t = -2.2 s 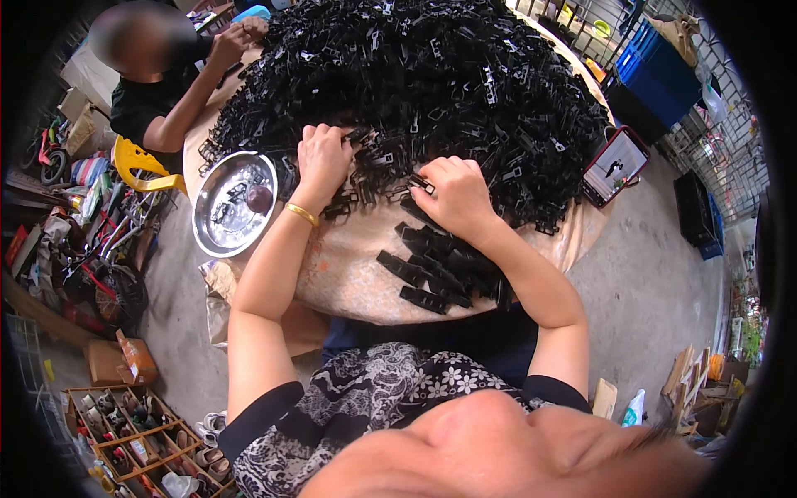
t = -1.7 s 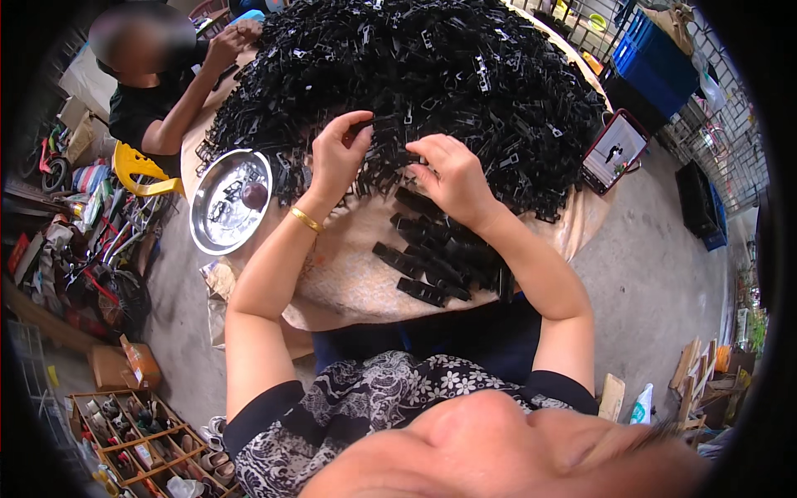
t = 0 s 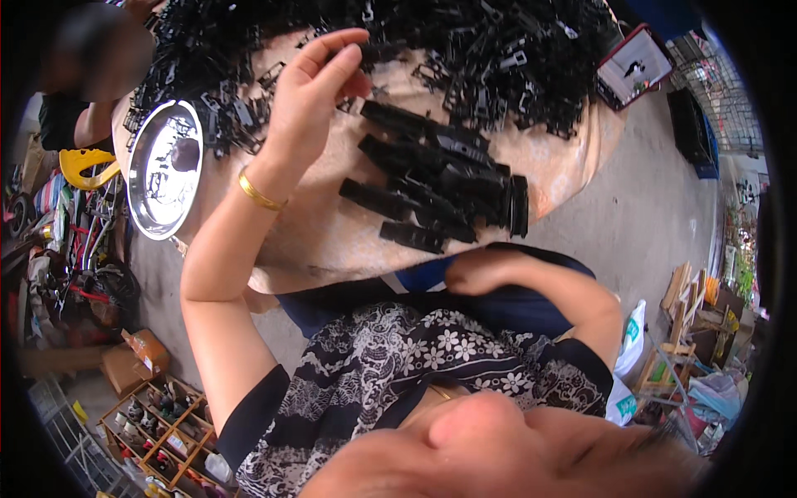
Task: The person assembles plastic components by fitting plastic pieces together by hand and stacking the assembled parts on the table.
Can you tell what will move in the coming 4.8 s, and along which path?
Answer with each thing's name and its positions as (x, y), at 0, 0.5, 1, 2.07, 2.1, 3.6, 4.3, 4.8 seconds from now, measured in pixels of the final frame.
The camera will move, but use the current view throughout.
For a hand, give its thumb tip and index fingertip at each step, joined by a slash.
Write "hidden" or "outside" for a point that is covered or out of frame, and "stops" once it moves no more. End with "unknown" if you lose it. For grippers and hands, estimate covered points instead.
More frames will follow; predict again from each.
long black plastic latch body: (371, 52) (383, 57) (385, 65) (364, 46) (358, 50) (381, 52) (371, 53) (371, 66)
left hand: (350, 52)/(363, 37) (341, 54)/(356, 38) (368, 60)/(377, 47) (347, 49)/(353, 33) (346, 51)/(353, 34) (356, 56)/(369, 43) (348, 57)/(362, 43) (359, 64)/(369, 43)
right hand: (453, 293)/(453, 293) (468, 425)/(467, 421) (516, 269)/(511, 268) (485, 329)/(467, 319) (486, 317)/(464, 305) (412, 60)/(392, 26) (417, 61)/(410, 48) (405, 81)/(385, 61)

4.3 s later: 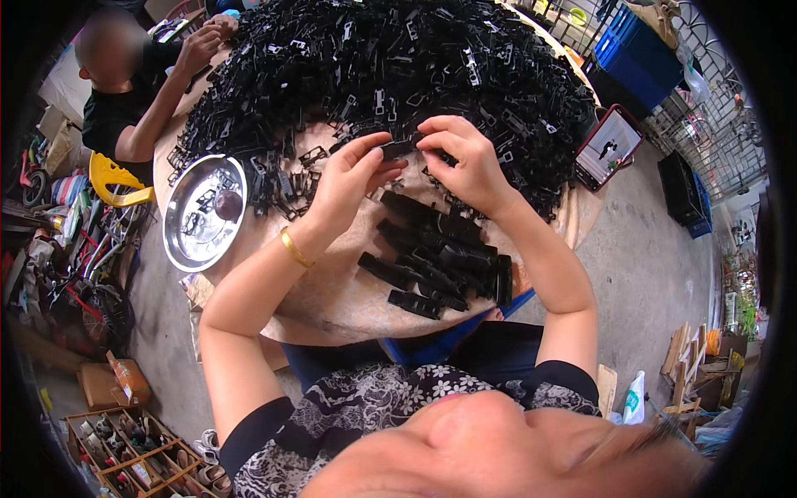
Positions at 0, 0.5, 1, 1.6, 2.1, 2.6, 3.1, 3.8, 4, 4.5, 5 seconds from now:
long black plastic latch body: (396, 147) (395, 158) (395, 161) (398, 154) (424, 235) (441, 247) stops
long black plastic latch body: hidden hidden hidden hidden hidden hidden hidden hidden hidden (390, 82) (406, 77)
black plastic cover piece: hidden hidden hidden hidden hidden (422, 130) (421, 130) (430, 119) (430, 117) (421, 163) hidden
left hand: (378, 147)/(389, 137) (386, 154)/(395, 138) (393, 161)/(401, 147) (396, 161)/(395, 125) (427, 248)/(443, 232) (370, 132)/(374, 127) (374, 98)/(370, 80) (373, 52)/(347, 27) (388, 62)/(369, 33) (386, 96)/(382, 73) (409, 77)/(409, 58)
right hand: (431, 157)/(426, 146) (420, 173)/(407, 155) (416, 179)/(397, 143) (422, 162)/(412, 152) (415, 177)/(409, 152) (427, 140)/(423, 121) (428, 133)/(423, 123) (433, 135)/(434, 106) (432, 134)/(435, 105) (414, 178)/(405, 150) (435, 177)/(429, 164)

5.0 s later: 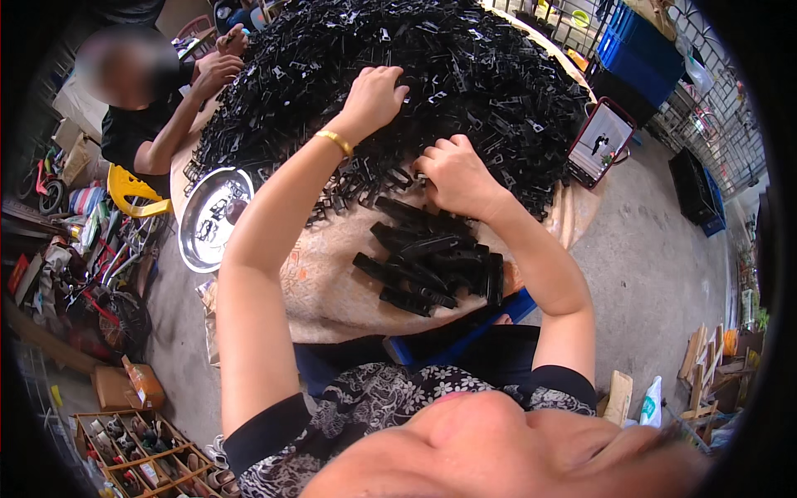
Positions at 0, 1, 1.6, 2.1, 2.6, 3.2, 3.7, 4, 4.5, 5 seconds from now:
long black plastic latch body: (401, 90) (388, 154) (393, 159) (385, 163) (384, 152) (387, 152) (386, 156) (394, 157) (416, 185) (412, 219)
left hand: (404, 90)/(403, 71) (388, 161)/(396, 136) (390, 171)/(379, 123) (392, 170)/(377, 117) (379, 153)/(373, 124) (371, 150)/(382, 139) (381, 161)/(388, 145) (387, 163)/(389, 135) (401, 182)/(410, 160) (414, 228)/(421, 222)
right hand: (431, 183)/(425, 171) (414, 152)/(407, 135) (412, 163)/(411, 144) (404, 173)/(403, 153) (411, 154)/(408, 149) (416, 164)/(409, 142) (415, 171)/(400, 154) (402, 175)/(397, 148) (442, 133)/(432, 129) (421, 174)/(415, 164)

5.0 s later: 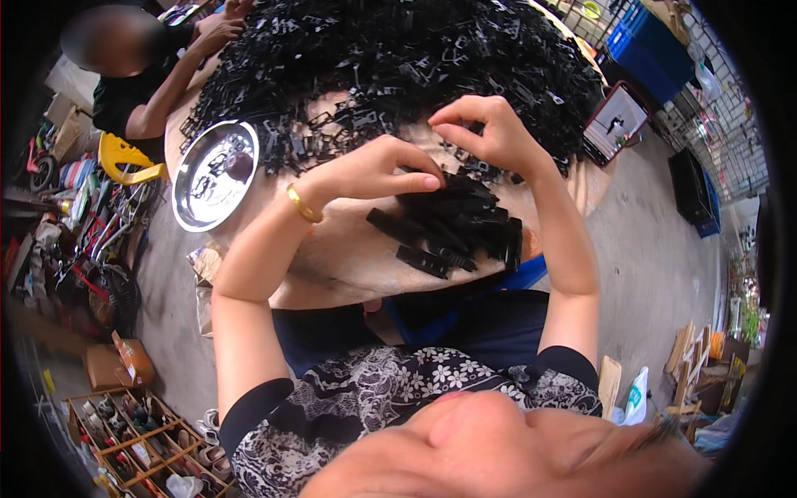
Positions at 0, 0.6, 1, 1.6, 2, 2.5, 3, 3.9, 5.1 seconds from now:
long black plastic latch body: hidden hidden hidden hidden (323, 43) (359, 101) (410, 108) (399, 106) (416, 131)
left hand: (433, 187)/(439, 183) (335, 150)/(315, 105) (336, 150)/(314, 114) (335, 48)/(342, 33) (329, 50)/(318, 43) (376, 103)/(369, 95) (411, 111)/(424, 105) (381, 85)/(397, 86) (393, 104)/(418, 107)
right hand: (443, 131)/(436, 121) (442, 131)/(439, 124) (425, 152)/(422, 144) (418, 147)/(407, 132) (414, 156)/(400, 136) (416, 132)/(410, 100) (435, 110)/(429, 88) (435, 130)/(434, 112) (445, 116)/(435, 104)

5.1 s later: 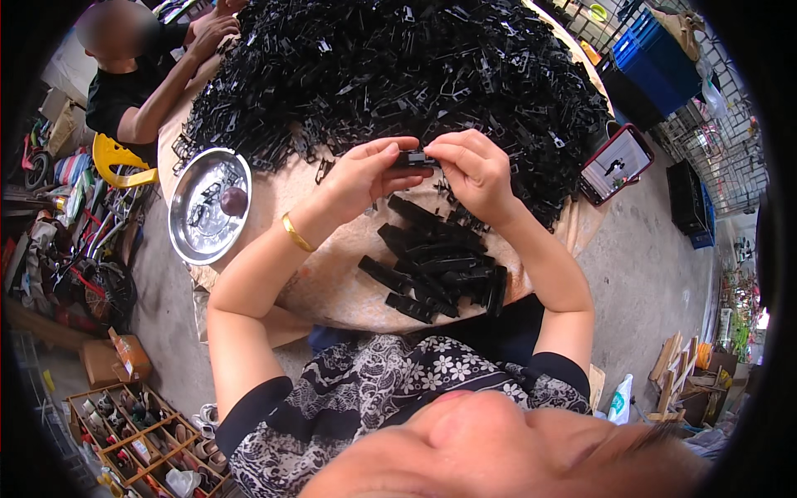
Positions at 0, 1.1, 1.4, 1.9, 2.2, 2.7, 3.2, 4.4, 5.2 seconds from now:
long black plastic latch body: (412, 161) (414, 153) (415, 149) (402, 152) (409, 159) (425, 227) (409, 225) stops
black plastic cover piece: hidden (435, 130) (435, 127) (420, 148) hidden hidden hidden hidden hidden
long black plastic latch body: hidden hidden hidden hidden hidden hidden hidden (410, 126) (423, 152)
left hand: (391, 141)/(416, 141) (392, 144)/(410, 137) (392, 144)/(410, 136) (401, 153)/(405, 133) (410, 161)/(416, 133) (426, 242)/(439, 226) (387, 132)/(390, 107) (393, 115)/(403, 110) (404, 148)/(417, 139)
right hand: (443, 158)/(434, 149) (448, 144)/(445, 125) (452, 138)/(449, 119) (430, 166)/(430, 145) (430, 166)/(427, 145) (461, 153)/(458, 147) (448, 186)/(444, 180) (447, 154)/(442, 132) (438, 167)/(445, 152)

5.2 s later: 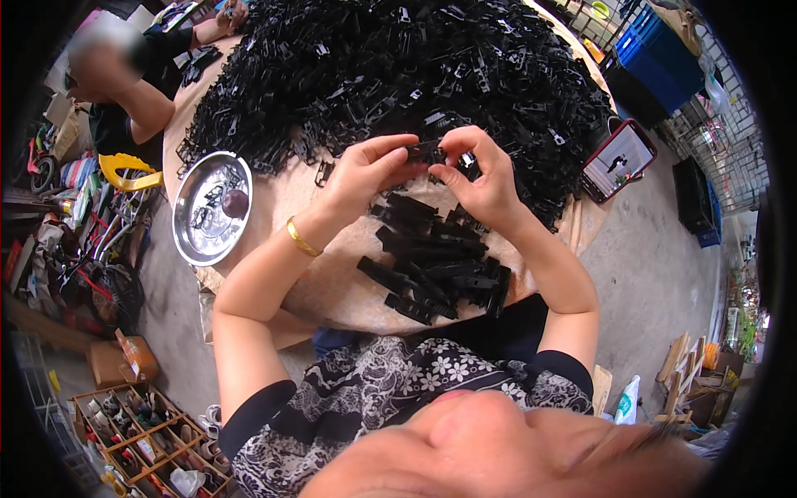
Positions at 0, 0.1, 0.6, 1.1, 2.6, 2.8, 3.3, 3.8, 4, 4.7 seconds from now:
long black plastic latch body: (421, 153) (421, 157) (415, 162) (407, 155) (416, 149) (413, 155) (425, 173) (411, 156) (407, 159) (417, 158)
black plastic cover piece: hidden hidden hidden hidden hidden hidden (433, 132) (428, 148) (419, 157) hidden
left hand: (402, 149)/(415, 140) (404, 153)/(419, 145) (409, 158)/(422, 146) (405, 158)/(414, 138) (406, 159)/(407, 129) (407, 160)/(414, 137) (414, 172)/(422, 156) (391, 150)/(407, 142) (394, 152)/(408, 143) (409, 170)/(412, 128)
right hand: (436, 167)/(442, 152) (435, 165)/(439, 146) (430, 175)/(429, 157) (425, 177)/(420, 156) (434, 159)/(443, 146) (437, 154)/(437, 143) (444, 138)/(434, 121) (434, 167)/(424, 157) (437, 177)/(422, 166) (426, 177)/(418, 152)

